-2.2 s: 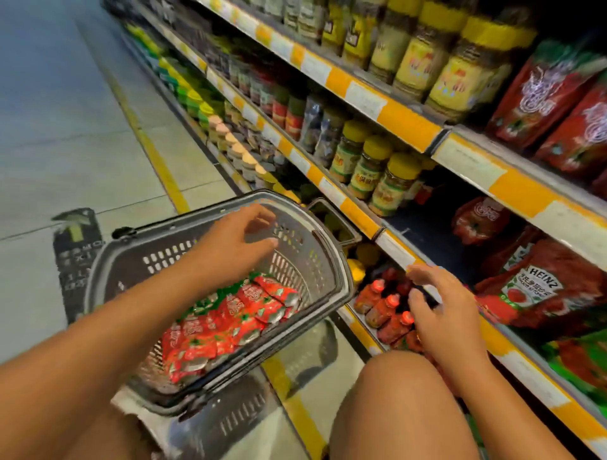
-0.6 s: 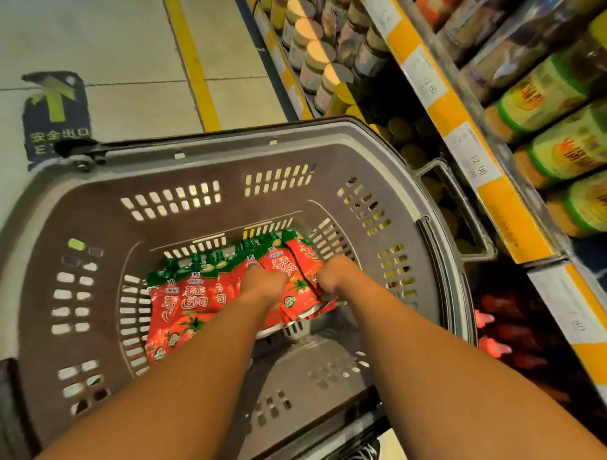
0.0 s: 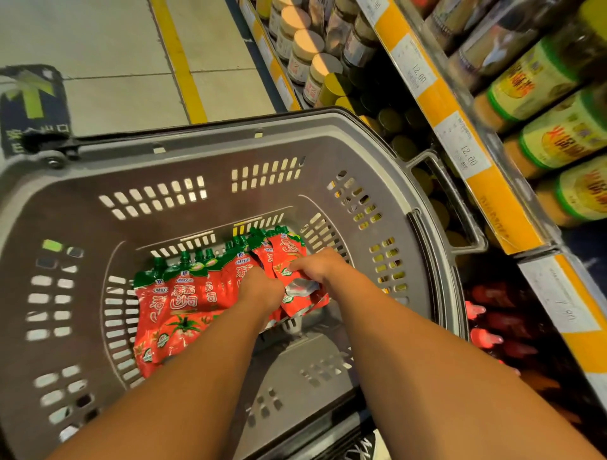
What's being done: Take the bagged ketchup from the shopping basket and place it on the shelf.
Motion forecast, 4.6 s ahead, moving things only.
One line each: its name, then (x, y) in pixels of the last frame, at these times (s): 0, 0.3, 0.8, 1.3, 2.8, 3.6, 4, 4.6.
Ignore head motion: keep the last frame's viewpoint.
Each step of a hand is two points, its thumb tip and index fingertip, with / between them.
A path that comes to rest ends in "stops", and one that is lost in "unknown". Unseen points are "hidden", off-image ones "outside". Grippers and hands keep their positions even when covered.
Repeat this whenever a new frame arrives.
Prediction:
red ketchup pouch with green spout: (290, 266) (286, 261) (304, 257) (443, 263) outside outside outside outside
red ketchup pouch with green spout: (278, 288) (273, 288) (265, 287) (313, 285) outside outside outside outside
left hand: (276, 290)/(276, 283) (259, 282)/(264, 282) (269, 257)/(251, 277) (310, 256)/(301, 276) outside outside outside outside
right hand: (288, 270)/(303, 272) (286, 267)/(300, 269) (298, 259)/(309, 256) (443, 234)/(416, 248) outside unknown

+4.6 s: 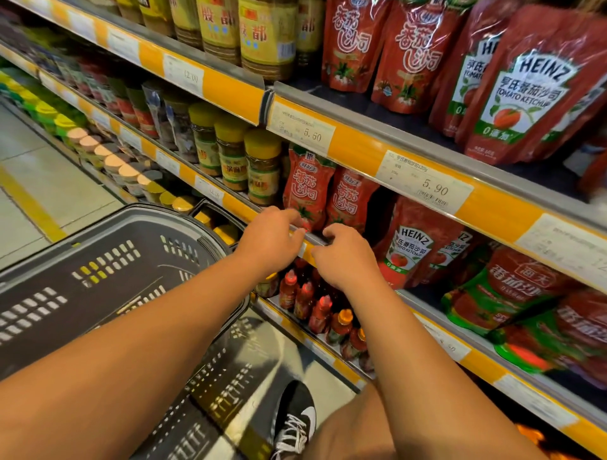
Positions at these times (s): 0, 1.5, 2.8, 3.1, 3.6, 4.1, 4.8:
red ketchup pouch with green spout: (350, 201) (362, 195) stops
red ketchup pouch with green spout: (306, 189) (330, 185) stops
left hand: (305, 228)/(301, 227) (270, 229)/(275, 208) (68, 344)/(68, 346) (94, 353)/(90, 357) (100, 376)/(92, 377) (106, 395)/(70, 379) (102, 389)/(58, 376)
right hand: (316, 246)/(321, 229) (310, 220)/(311, 207) (150, 316)/(154, 305) (168, 316)/(176, 304) (187, 323)/(192, 311) (189, 339)/(203, 317) (171, 351)/(193, 341)

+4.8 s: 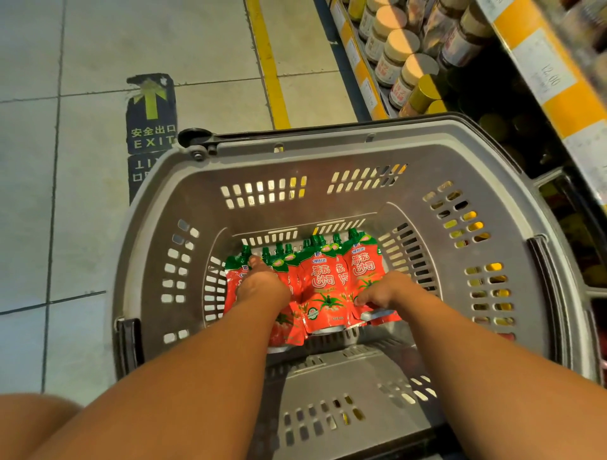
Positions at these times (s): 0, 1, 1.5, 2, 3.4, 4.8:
red ketchup pouch with green spout: (367, 274) (436, 257) outside outside outside outside
red ketchup pouch with green spout: (281, 304) (314, 300) (388, 368) hidden outside outside
left hand: (275, 297)/(243, 253) (325, 268)/(306, 252) (394, 285)/(368, 259) outside outside outside
right hand: (349, 307)/(364, 303) (435, 262)/(440, 267) outside outside outside outside

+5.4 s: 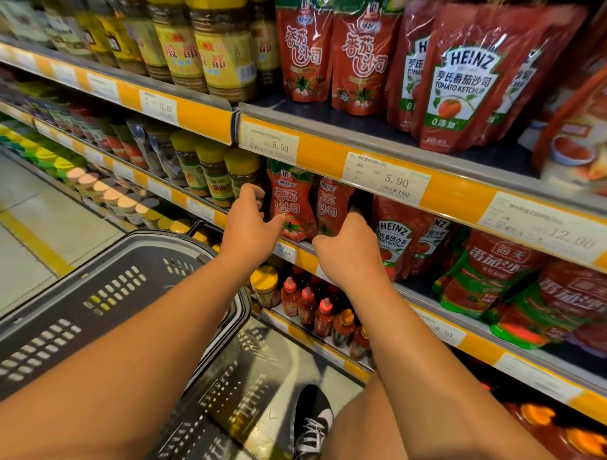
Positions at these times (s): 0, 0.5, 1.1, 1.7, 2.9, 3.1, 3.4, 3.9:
red ketchup pouch with green spout: (332, 204) (330, 204) (339, 200) (344, 198) (336, 199) stops
red ketchup pouch with green spout: (290, 200) (292, 201) (299, 191) stops
left hand: (287, 213)/(265, 196) (295, 242)/(297, 229) (300, 231)/(298, 219) (300, 227)/(294, 228) (47, 336)/(46, 328) (50, 341)/(47, 343) (74, 363)/(65, 360) (108, 388)/(102, 392)
right hand: (319, 238)/(337, 225) (300, 244)/(310, 229) (311, 217)/(325, 221) (312, 220)/(328, 214) (138, 300)/(139, 279) (127, 317)/(131, 289) (124, 336)/(129, 313) (144, 357)/(149, 344)

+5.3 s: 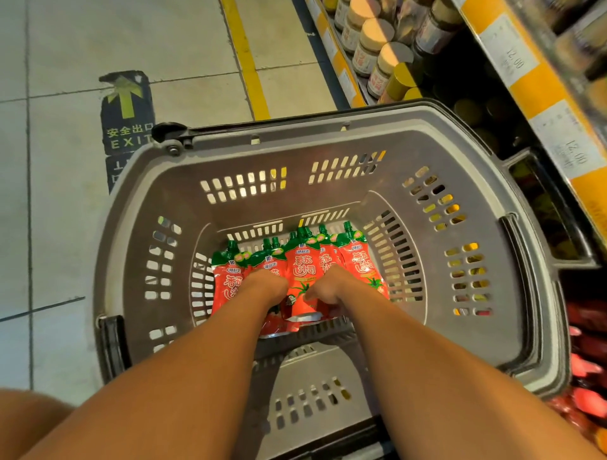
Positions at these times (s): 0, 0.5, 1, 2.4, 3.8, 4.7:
red ketchup pouch with green spout: (304, 277) (310, 274) (316, 270) outside outside outside
red ketchup pouch with green spout: (271, 289) (279, 293) (288, 297) outside outside outside
right hand: (301, 301)/(313, 296) (301, 291)/(309, 286) (303, 280)/(320, 273) outside outside outside

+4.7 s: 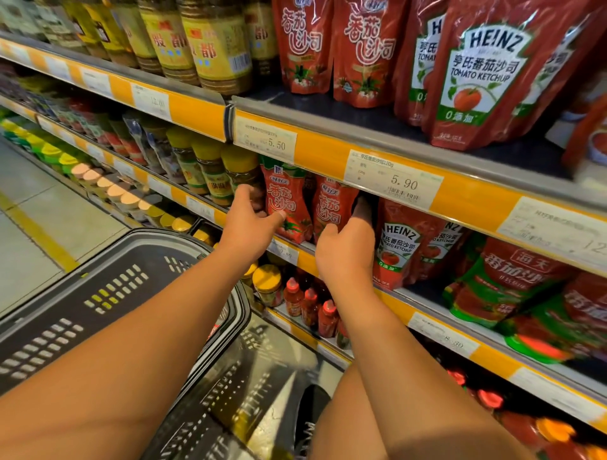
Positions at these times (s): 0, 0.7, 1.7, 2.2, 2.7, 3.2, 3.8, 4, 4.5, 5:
red ketchup pouch with green spout: (331, 208) (333, 209) (347, 189) (352, 184) (357, 180) (355, 186) (355, 186) (355, 186) hidden hidden
red ketchup pouch with green spout: (286, 200) (284, 199) (305, 184) (315, 177) (316, 176) (314, 179) (314, 179) (314, 179) hidden hidden
left hand: (284, 209)/(265, 197) (280, 240)/(285, 231) (301, 225)/(295, 221) (312, 212)/(312, 199) (308, 218)/(312, 197) (199, 253)/(205, 235) (55, 342)/(59, 328) (63, 350)/(65, 339) (98, 380)/(98, 380) (109, 402)/(95, 410)
right hand: (337, 226)/(364, 197) (304, 256)/(320, 229) (317, 228)/(331, 219) unknown

